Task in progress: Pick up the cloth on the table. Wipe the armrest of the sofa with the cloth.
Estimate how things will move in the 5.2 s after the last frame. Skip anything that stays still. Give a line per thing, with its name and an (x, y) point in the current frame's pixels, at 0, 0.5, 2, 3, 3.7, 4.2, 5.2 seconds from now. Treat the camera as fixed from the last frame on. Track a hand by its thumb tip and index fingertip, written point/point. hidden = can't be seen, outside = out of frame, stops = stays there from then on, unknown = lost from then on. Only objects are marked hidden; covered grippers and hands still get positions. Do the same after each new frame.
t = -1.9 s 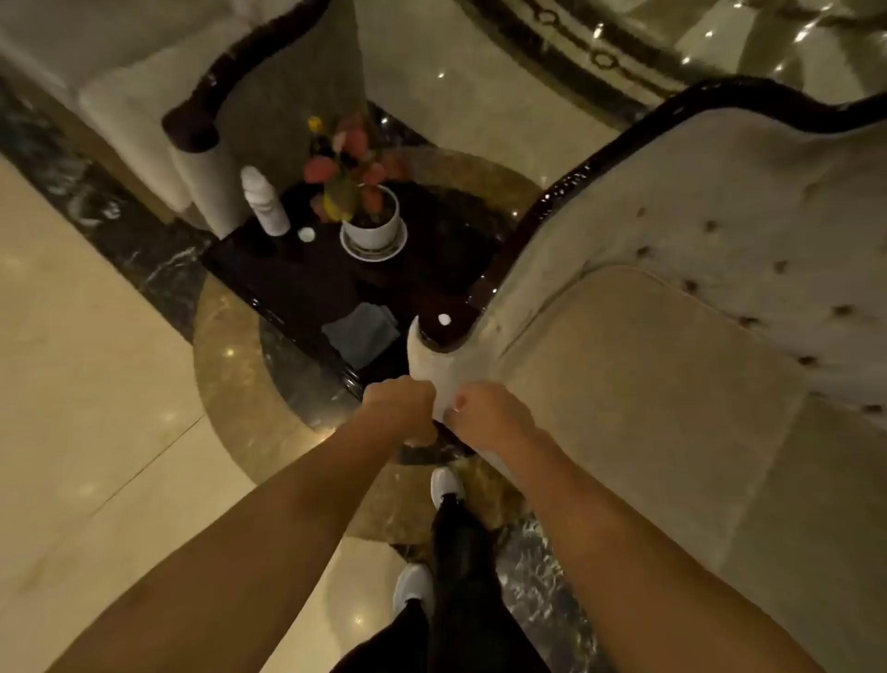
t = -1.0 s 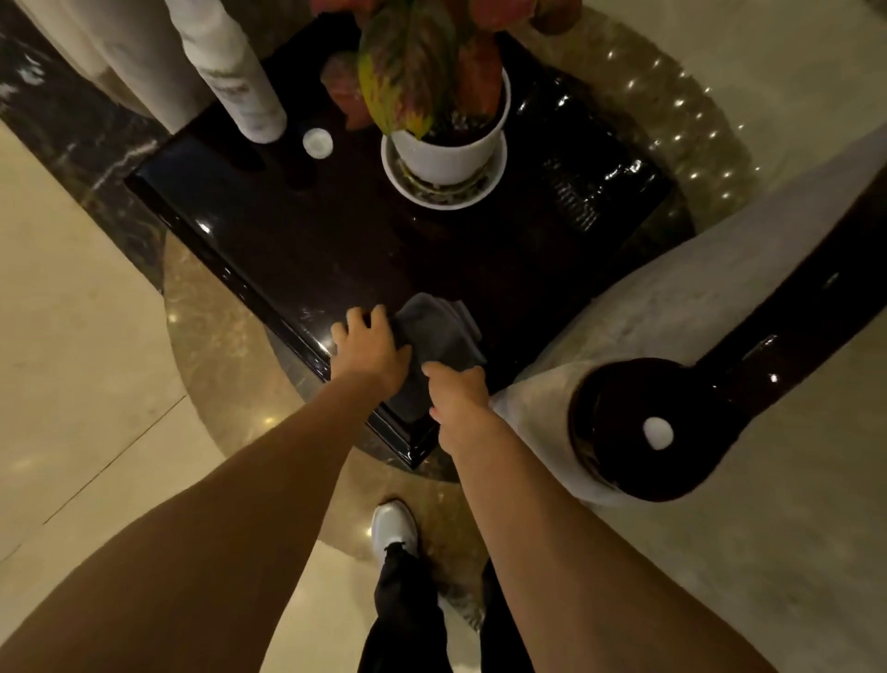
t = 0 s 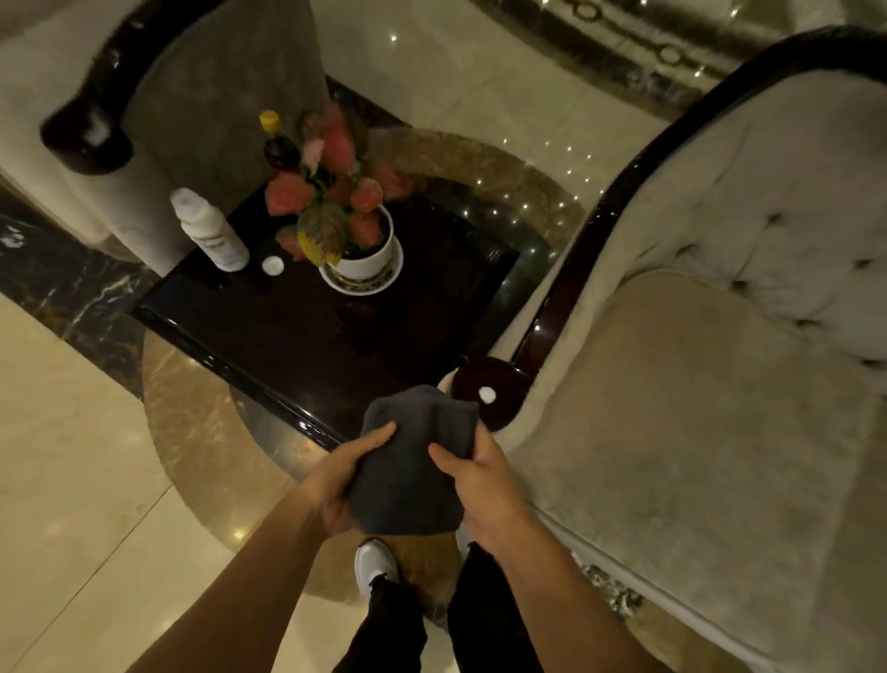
dark gray cloth: (412, 461) (490, 390) (544, 303) (546, 311) (555, 282) (572, 249) (674, 134)
left hand: (405, 438)/(416, 453) (472, 384)/(452, 371) (473, 370)/(451, 363) (495, 358)/(467, 353) (495, 361)/(474, 361) (523, 307)/(517, 316) (637, 203)/(604, 166)
right hand: (426, 442)/(441, 406) (529, 365)/(548, 313) (534, 311)/(535, 292) (542, 309)/(533, 291) (543, 288)/(538, 277) (562, 252)/(554, 242) (663, 140)/(652, 133)

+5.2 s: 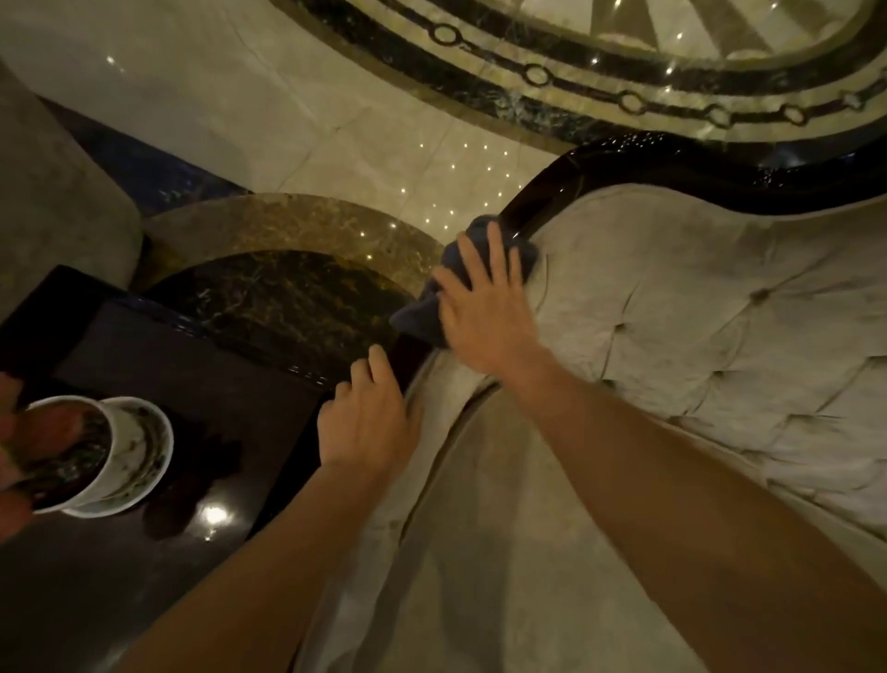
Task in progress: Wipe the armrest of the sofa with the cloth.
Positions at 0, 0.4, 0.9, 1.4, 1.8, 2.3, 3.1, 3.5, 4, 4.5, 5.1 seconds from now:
dark gray cloth: (462, 280) (526, 212) (585, 172) (547, 191) (613, 174) (780, 191) outside outside outside outside outside
left hand: (418, 392)/(371, 342) (455, 341)/(403, 281) (471, 316)/(419, 276) (473, 317)/(419, 285) (533, 264)/(481, 228) (708, 233)/(691, 135) (745, 174)/(703, 143) outside outside outside outside
right hand: (442, 298)/(438, 276) (507, 221)/(505, 204) (582, 161)/(582, 140) (547, 199)/(538, 166) (623, 185)/(622, 133) (821, 237)/(818, 189) outside outside outside outside outside

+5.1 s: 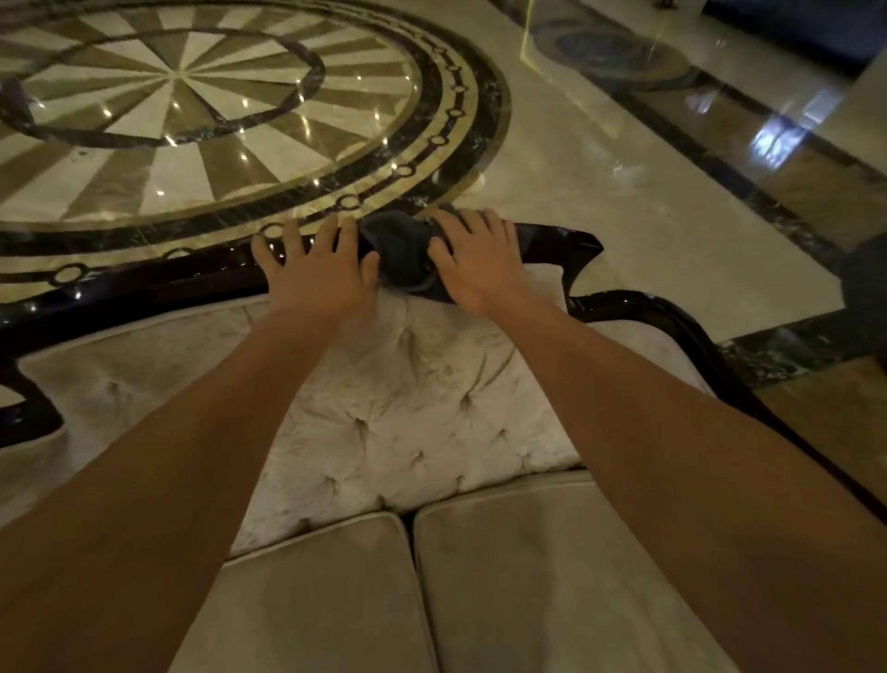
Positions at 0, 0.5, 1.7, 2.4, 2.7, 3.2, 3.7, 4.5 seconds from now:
dark gray cloth: (419, 253) (527, 246) (676, 338) (750, 420) (808, 472) outside outside outside
left hand: (370, 252)/(346, 214) (496, 249)/(468, 215) (590, 320)/(551, 309) (753, 408)/(741, 377) (792, 459)/(786, 423) (859, 515)/(845, 478) outside/(879, 498) outside/(880, 498)
right hand: (436, 243)/(438, 221) (554, 233)/(545, 219) (690, 340)/(692, 328) (754, 416)/(765, 402) (811, 474)/(825, 453) outside outside outside

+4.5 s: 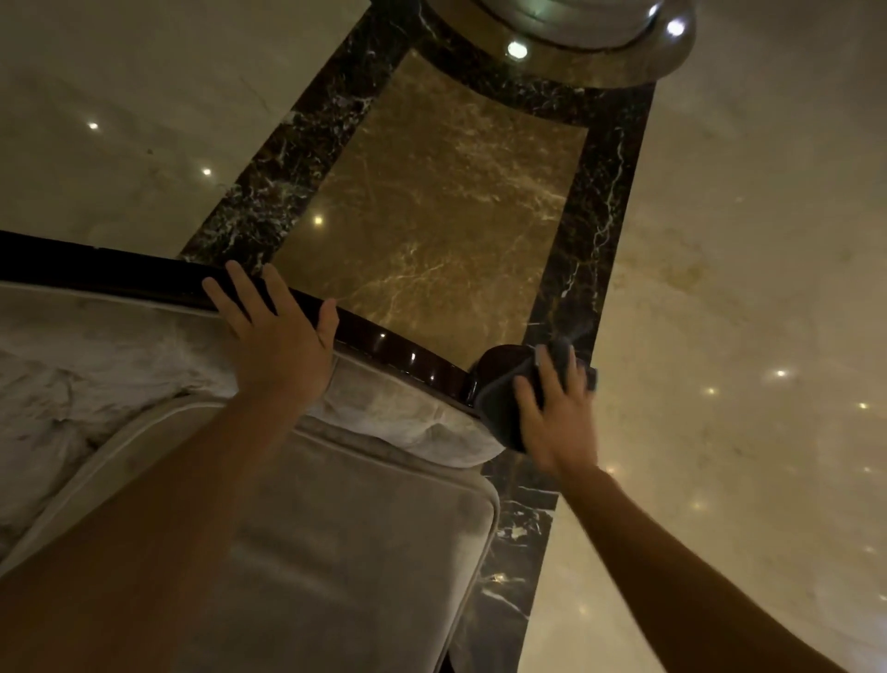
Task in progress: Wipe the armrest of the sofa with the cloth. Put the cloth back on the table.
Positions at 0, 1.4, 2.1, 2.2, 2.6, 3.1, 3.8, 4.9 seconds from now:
dark gray cloth: (529, 394) (487, 378) (304, 578) outside hidden hidden hidden outside
left hand: (329, 303)/(262, 271) (329, 303)/(269, 276) (273, 553)/(339, 530) outside/(256, 632) unknown
right hand: (523, 378)/(535, 351) (449, 430)/(467, 349) (324, 622)/(291, 528) outside unknown

